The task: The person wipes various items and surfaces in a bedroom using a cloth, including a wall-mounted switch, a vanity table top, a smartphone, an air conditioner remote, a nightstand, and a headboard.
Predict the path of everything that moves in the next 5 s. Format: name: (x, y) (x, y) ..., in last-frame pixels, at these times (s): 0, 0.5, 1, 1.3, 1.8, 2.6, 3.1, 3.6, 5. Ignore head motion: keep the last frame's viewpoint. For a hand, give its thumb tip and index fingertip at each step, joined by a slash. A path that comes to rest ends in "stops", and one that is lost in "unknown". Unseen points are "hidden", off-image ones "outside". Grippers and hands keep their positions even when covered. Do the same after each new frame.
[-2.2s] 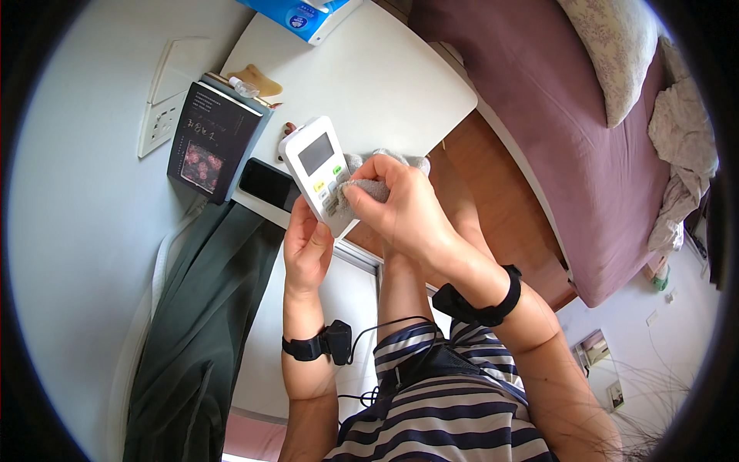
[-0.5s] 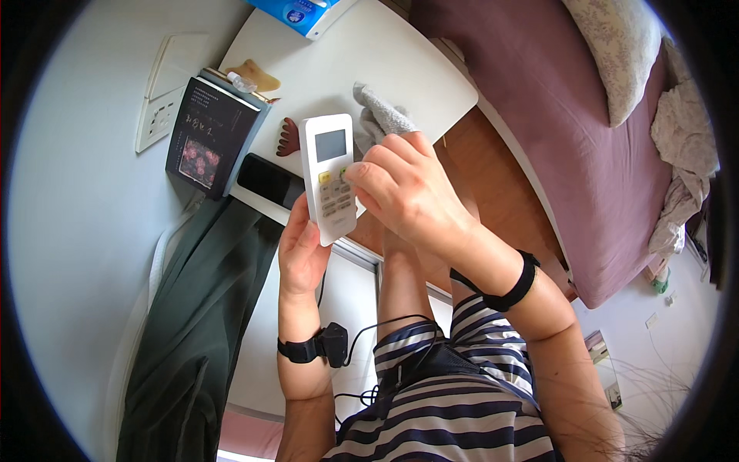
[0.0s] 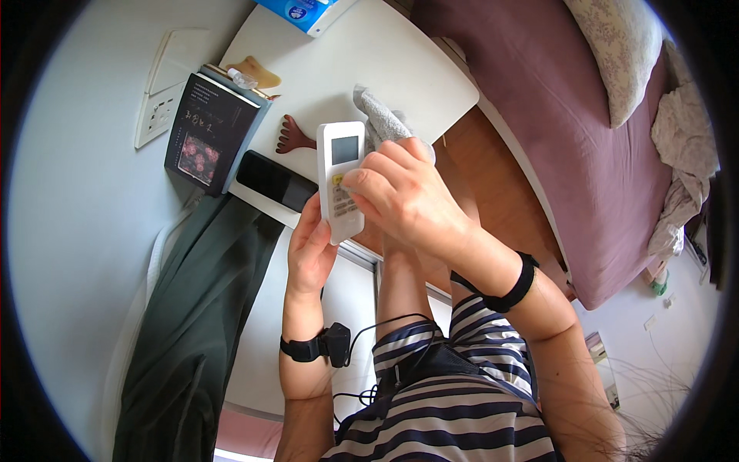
white air conditioner remote: (342, 181) (327, 175) (331, 177) (331, 176) (327, 176) (322, 175) (302, 174) (322, 177) (319, 183)
gray cleaning cloth: (387, 127) (385, 145) (383, 139) (382, 137) (375, 140) (373, 153) (369, 168) (373, 155) (382, 158)
left hand: (323, 223)/(332, 185) (320, 225)/(318, 178) stops
right hand: (365, 194)/(356, 182) (358, 210)/(357, 198) (359, 209)/(358, 195) (355, 210)/(354, 195) (349, 212)/(349, 199) (346, 199)/(351, 191) (352, 217)/(357, 203) (348, 227)/(347, 219) (352, 236)/(351, 221)

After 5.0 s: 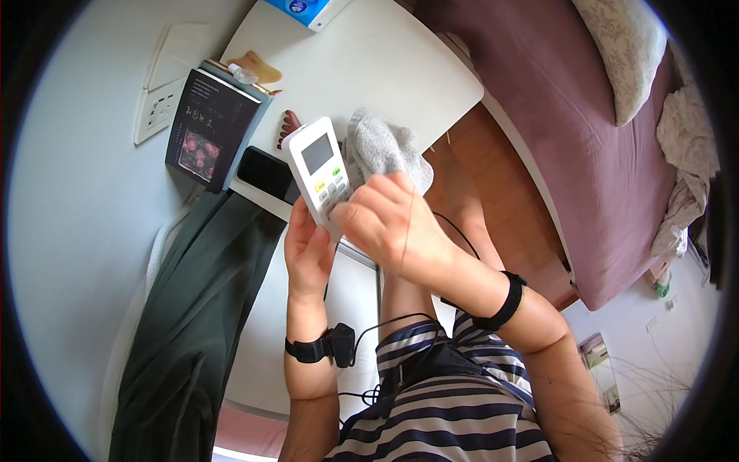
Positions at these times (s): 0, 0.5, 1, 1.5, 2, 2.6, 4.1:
white air conditioner remote: (321, 178) (318, 174) (306, 177) (316, 184) (296, 184) (316, 181) (346, 178)
gray cleaning cloth: (385, 152) (383, 150) (386, 157) (384, 167) (388, 157) (391, 120) (334, 59)
left hand: (319, 226)/(313, 184) (316, 224)/(313, 180) (309, 230)/(310, 178) (324, 238)/(315, 182) (309, 243)/(308, 180) (328, 242)/(321, 182) (338, 229)/(343, 177)
right hand: (354, 232)/(352, 217) (353, 224)/(345, 214) (356, 222)/(356, 211) (357, 223)/(362, 214) (377, 203)/(378, 190) (377, 185)/(371, 169) (350, 176)/(322, 171)

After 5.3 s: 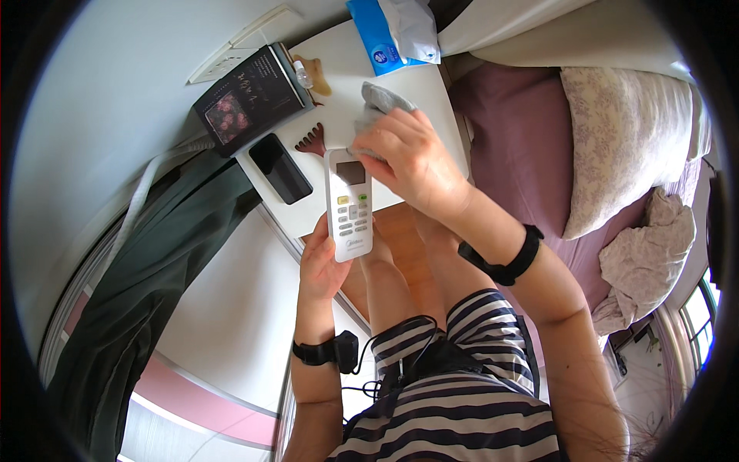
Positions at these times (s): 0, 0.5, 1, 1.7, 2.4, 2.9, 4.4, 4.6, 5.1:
white air conditioner remote: (350, 203) (320, 187) (327, 181) (319, 174) (338, 73) (344, 73) (347, 107) (350, 108) (347, 116)
gray cleaning cloth: (383, 109) (390, 177) (400, 170) (390, 175) (399, 180) (398, 178) (413, 126) (400, 115) (399, 117)
left hand: (328, 238)/(345, 200) (310, 233)/(321, 186) (332, 228)/(324, 186) (329, 219)/(317, 178) (330, 92)/(335, 77) (325, 89)/(332, 81) (368, 142)/(324, 125) (371, 145)/(329, 127) (367, 152)/(327, 136)
right hand: (367, 157)/(364, 148) (366, 223)/(366, 212) (359, 232)/(359, 220) (365, 230)/(363, 219) (408, 208)/(411, 198) (412, 198)/(417, 188) (367, 140)/(368, 131) (361, 141)/(360, 133) (367, 150)/(367, 141)

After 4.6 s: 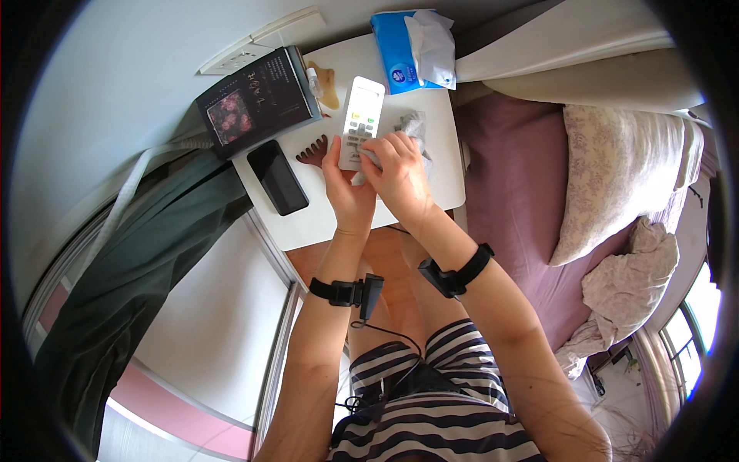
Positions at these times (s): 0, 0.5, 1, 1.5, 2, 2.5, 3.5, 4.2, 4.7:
white air conditioner remote: (361, 124) (358, 131) (345, 120) (356, 79) stops
gray cleaning cloth: (411, 136) (409, 138) (406, 149) (420, 161) (414, 224) (325, 210) (201, 135) (224, 154) (227, 122)
black book with pink flower cover: (254, 102) (254, 102) (254, 102) (254, 102) (254, 102) (254, 102) (268, 101) (262, 119) (264, 116)
left hand: (376, 164)/(337, 141) (372, 170)/(333, 150) (365, 152)/(326, 137) (387, 105)/(343, 98) (389, 231)/(403, 206) (299, 206)/(290, 173) (234, 155)/(223, 142) (243, 177)/(232, 159) (243, 169)/(229, 157)
right hand: (368, 158)/(369, 151) (373, 168)/(375, 160) (398, 172)/(402, 166) (425, 182)/(429, 175) (431, 193)/(433, 192) (322, 212)/(336, 164) (208, 157)/(197, 126) (198, 160)/(193, 152) (244, 123)/(245, 94)

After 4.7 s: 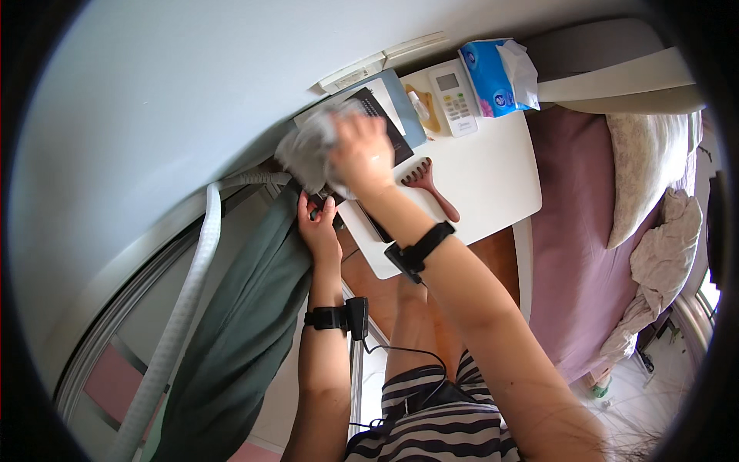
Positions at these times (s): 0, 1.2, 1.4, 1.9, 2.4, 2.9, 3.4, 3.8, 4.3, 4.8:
gray cleaning cloth: (316, 148) (346, 150) (346, 158) (358, 248) (424, 250) (362, 223) (363, 279) (490, 242) (502, 190) (535, 268)
black book with pink flower cover: (352, 141) (354, 124) (355, 123) (372, 126) stops
left hand: (330, 198)/(308, 187) (319, 176)/(309, 167) (304, 180)/(296, 166) (324, 218)/(305, 204) (387, 242)/(367, 202) (389, 237)/(366, 220) (309, 276)/(303, 266) (348, 261)/(342, 254) (412, 251)/(409, 240) (531, 271)/(517, 262)
right hand: (335, 149)/(336, 118) (352, 188)/(355, 152) (361, 187)/(365, 148) (373, 271)/(374, 243) (435, 262)/(437, 233) (340, 237)/(334, 231) (367, 297)/(359, 287) (493, 257)/(490, 240) (510, 226)/(516, 200) (555, 267)/(528, 263)

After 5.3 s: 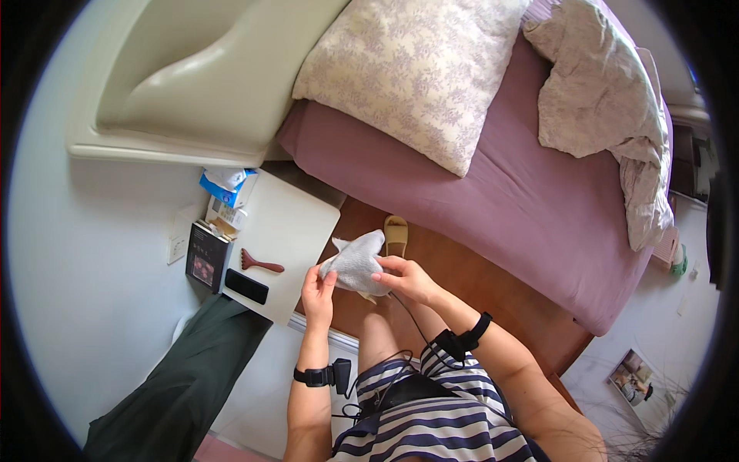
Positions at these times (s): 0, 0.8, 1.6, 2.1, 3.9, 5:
gray cleaning cloth: (356, 264) (215, 448) (88, 111) outside hidden (287, 19)
left hand: (333, 272)/(332, 264) (149, 450)/(148, 437) (118, 219)/(114, 208) (104, 92)/(88, 81) (131, 99)/(115, 87) (124, 67)/(105, 58)
right hand: (376, 275)/(371, 264) (283, 445)/(271, 422) (51, 155)/(90, 140) outside unknown

